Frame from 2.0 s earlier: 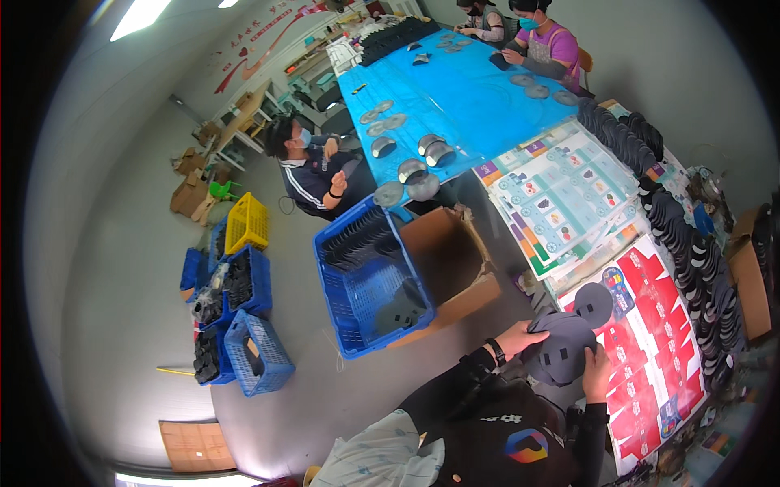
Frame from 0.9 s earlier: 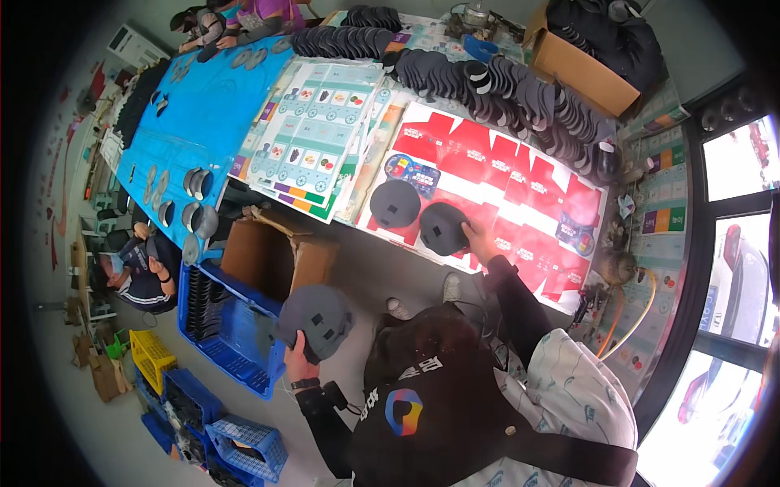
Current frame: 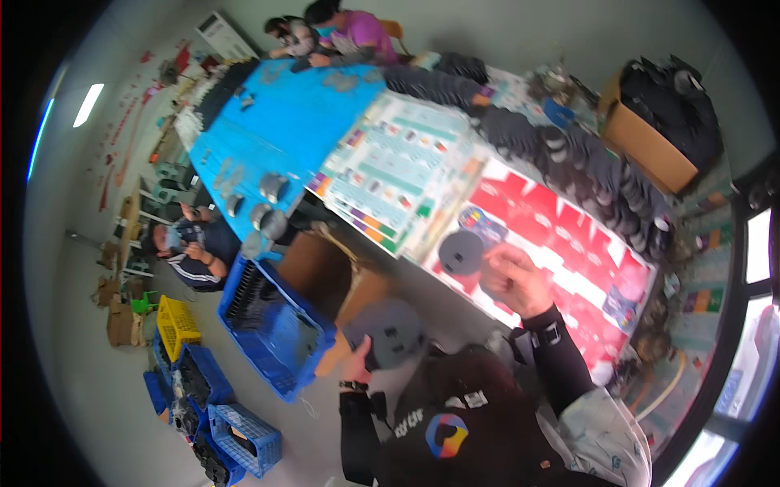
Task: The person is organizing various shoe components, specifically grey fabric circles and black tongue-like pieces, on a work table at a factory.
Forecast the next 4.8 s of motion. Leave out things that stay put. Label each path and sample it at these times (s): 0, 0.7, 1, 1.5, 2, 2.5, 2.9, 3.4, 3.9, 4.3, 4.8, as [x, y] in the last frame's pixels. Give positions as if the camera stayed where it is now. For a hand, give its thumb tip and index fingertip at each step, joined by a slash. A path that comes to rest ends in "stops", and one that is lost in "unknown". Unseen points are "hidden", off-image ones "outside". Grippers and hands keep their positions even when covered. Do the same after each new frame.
stack of grey fabric pieces: [385, 334] [382, 339] [400, 344] [434, 325] [440, 327] [461, 323] [512, 332] [467, 312] [479, 315] [534, 322] [483, 287]
grey fabric circle: hidden hidden [409, 337] [505, 313] [537, 301] [536, 295] stops
grey fabric circle: hidden hidden hidden hidden hidden hidden [522, 321] [575, 324] stops
grey fabric circle: hidden hidden hidden hidden hidden hidden hidden hidden hidden [541, 314] [547, 261]
left hand: [367, 337]/[362, 322] [363, 346]/[368, 338] [377, 335]/[388, 328] [417, 330]/[420, 329] [422, 328]/[424, 316] [443, 321]/[444, 308] [503, 323]/[504, 312] [452, 305]/[455, 298] [465, 307]/[467, 299] [529, 301]/[528, 295] [467, 279]/[467, 270]
right hand: [496, 263]/[489, 260] [387, 428]/[361, 378] [422, 335]/[433, 322] [537, 311]/[539, 310] [559, 302]/[554, 302] [558, 295]/[564, 294] [539, 310]/[544, 304] [591, 327]/[591, 328] [587, 321]/[587, 322] [557, 323]/[558, 318] [569, 272]/[564, 272]

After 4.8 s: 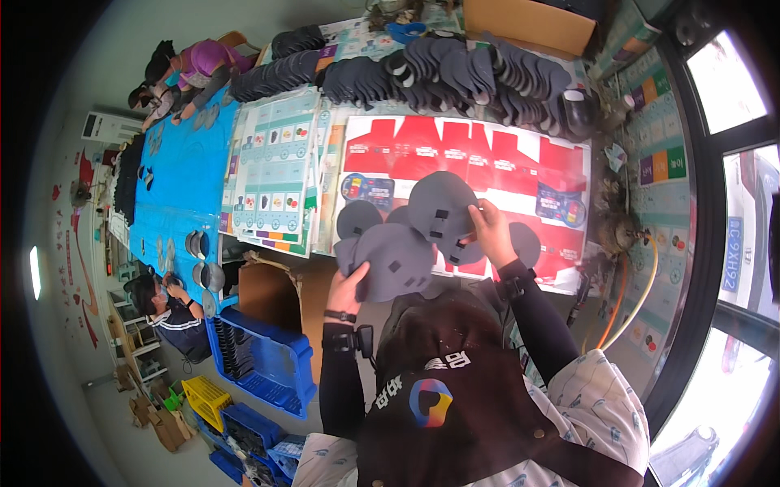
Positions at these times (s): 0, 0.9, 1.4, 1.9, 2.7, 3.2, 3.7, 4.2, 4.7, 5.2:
stack of grey fabric pieces: [388, 262] [322, 246] [353, 219] [320, 231] [379, 212] [403, 217] [362, 232] [403, 226] stops
grey fabric circle: [441, 206] [364, 171] stops
grey fabric circle: hidden hidden [367, 216] [422, 180] [413, 174] stops
grey fabric circle: hidden hidden hidden hidden [391, 210] [426, 207] [469, 178] stops
grey fabric circle: hidden hidden hidden hidden hidden hidden hidden [412, 227] [519, 192] [513, 192]
left hand: [365, 264]/[366, 252] [303, 245]/[308, 238] [327, 210]/[336, 207] [299, 235]/[306, 230] [357, 207]/[362, 201] [378, 223]/[379, 210] [345, 237]/[348, 225] [378, 225]/[380, 215] [386, 219]/[390, 212] [389, 225]/[392, 217]
right hand: [471, 207]/[467, 209] [381, 173]/[394, 167] [386, 197]/[390, 201] [441, 167]/[441, 170] [409, 194]/[412, 205] [453, 193]/[448, 200] [491, 175]/[488, 178] [458, 204]/[456, 206] [538, 201]/[536, 201] [530, 197]/[530, 198]

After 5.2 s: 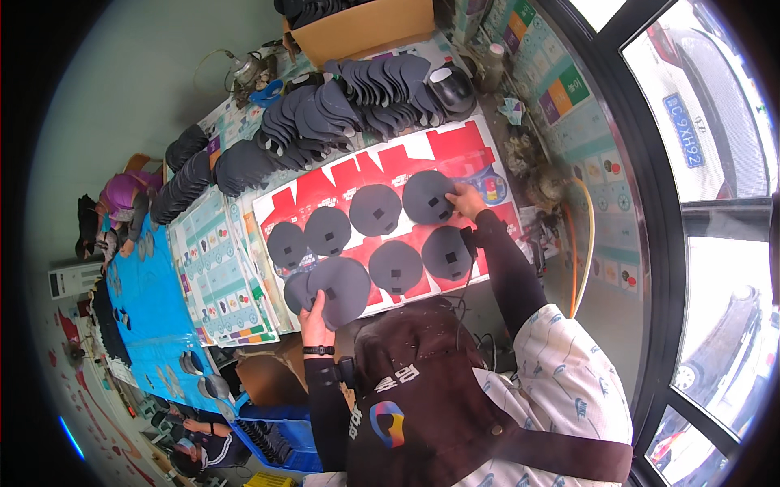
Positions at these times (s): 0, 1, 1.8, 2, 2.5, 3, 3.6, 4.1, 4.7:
stack of grey fabric pieces: [334, 291] [309, 294] [300, 337] [306, 378] [315, 450] hidden hidden hidden hidden
grey fabric circle: [339, 290] [490, 204] [488, 202] [493, 198] [461, 213] stops
left hand: [320, 292]/[322, 283] [313, 292]/[314, 285] [303, 344]/[301, 337] [304, 382]/[302, 377] [309, 453]/[313, 449] [280, 371]/[275, 367] [335, 289]/[342, 281] [330, 230]/[337, 224] [278, 297]/[280, 280]
right hand: [447, 194]/[448, 195] [507, 211]/[506, 205] [495, 206]/[496, 195] [500, 199]/[501, 193] [427, 246]/[426, 243] [392, 293]/[397, 292] [421, 271]/[413, 269] [400, 202]/[387, 203] [501, 179]/[484, 174]

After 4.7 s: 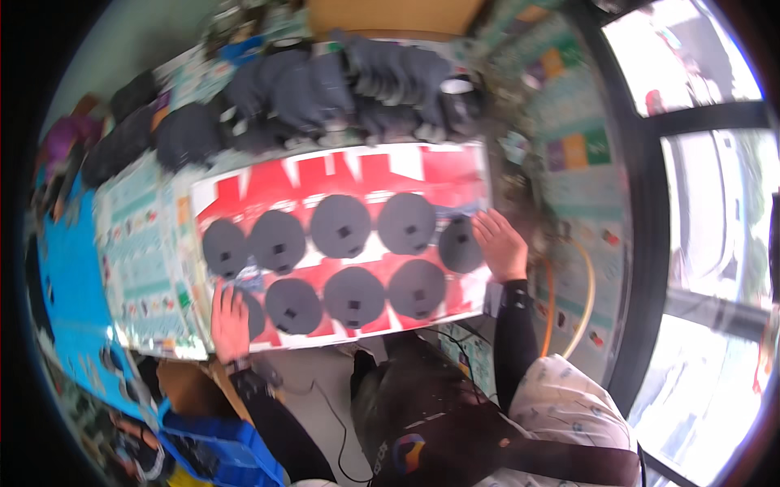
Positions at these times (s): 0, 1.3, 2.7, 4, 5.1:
glue spray gun with hoses: hidden [509, 263] [294, 329] [253, 307] [264, 330]
left hand: [217, 310]/[220, 286] [293, 448]/[292, 436] [336, 434]/[339, 433] [288, 426]/[289, 422] [280, 420]/[284, 417]
right hand: [502, 223]/[483, 210] [501, 277]/[515, 265] [302, 349]/[296, 318] [260, 321]/[258, 308] [268, 334]/[269, 324]

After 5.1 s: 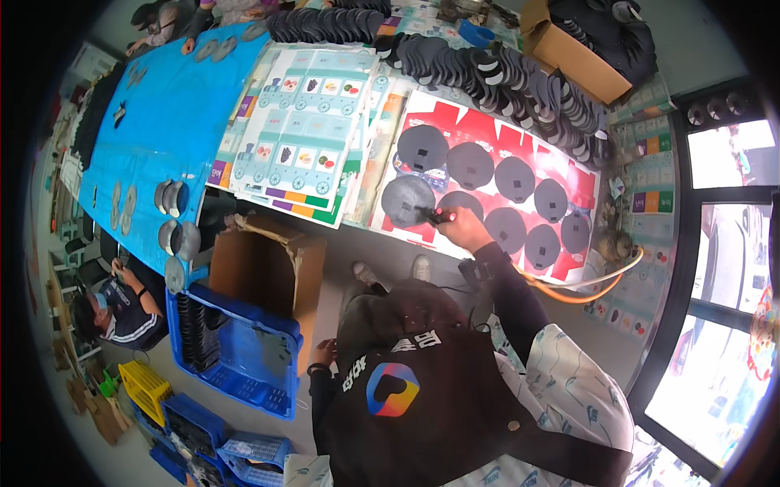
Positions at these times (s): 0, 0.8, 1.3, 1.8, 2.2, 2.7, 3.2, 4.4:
glue spray gun with hoses: [436, 215] [484, 221] [491, 237] [483, 240] [484, 247] [524, 247] [541, 250] [558, 253]
left hand: [332, 339]/[335, 338] [327, 324]/[330, 324] [343, 342]/[344, 340] [348, 349]/[350, 349] [349, 348]/[351, 346] [355, 339]/[357, 339] [360, 333]/[362, 333] [374, 335]/[374, 333]
right hand: [444, 219]/[442, 214] [487, 229]/[486, 224] [495, 238]/[493, 238] [490, 248]/[485, 239] [491, 255]/[487, 243] [530, 252]/[528, 245] [545, 252]/[544, 252] [560, 262]/[559, 252]

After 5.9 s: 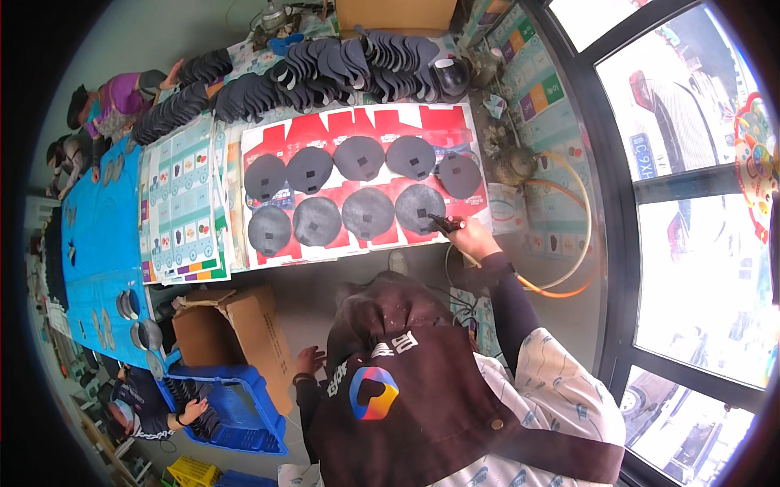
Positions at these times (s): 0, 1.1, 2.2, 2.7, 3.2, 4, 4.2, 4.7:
glue spray gun with hoses: [445, 224] [276, 177] [274, 167] [277, 179] [314, 164] [337, 158] [327, 163] [331, 175]
left hand: [313, 345]/[317, 345] [315, 358]/[320, 357] [285, 346]/[291, 345] [286, 342]/[292, 342] [298, 348]/[296, 342] [300, 350]/[297, 343] [290, 339]/[293, 337] [286, 338]/[289, 335]
right hand: [451, 232]/[447, 227] [283, 192]/[284, 186] [276, 172]/[278, 169] [282, 183]/[284, 180] [313, 169]/[316, 167] [335, 161]/[342, 160] [327, 172]/[332, 171] [336, 180]/[335, 177]

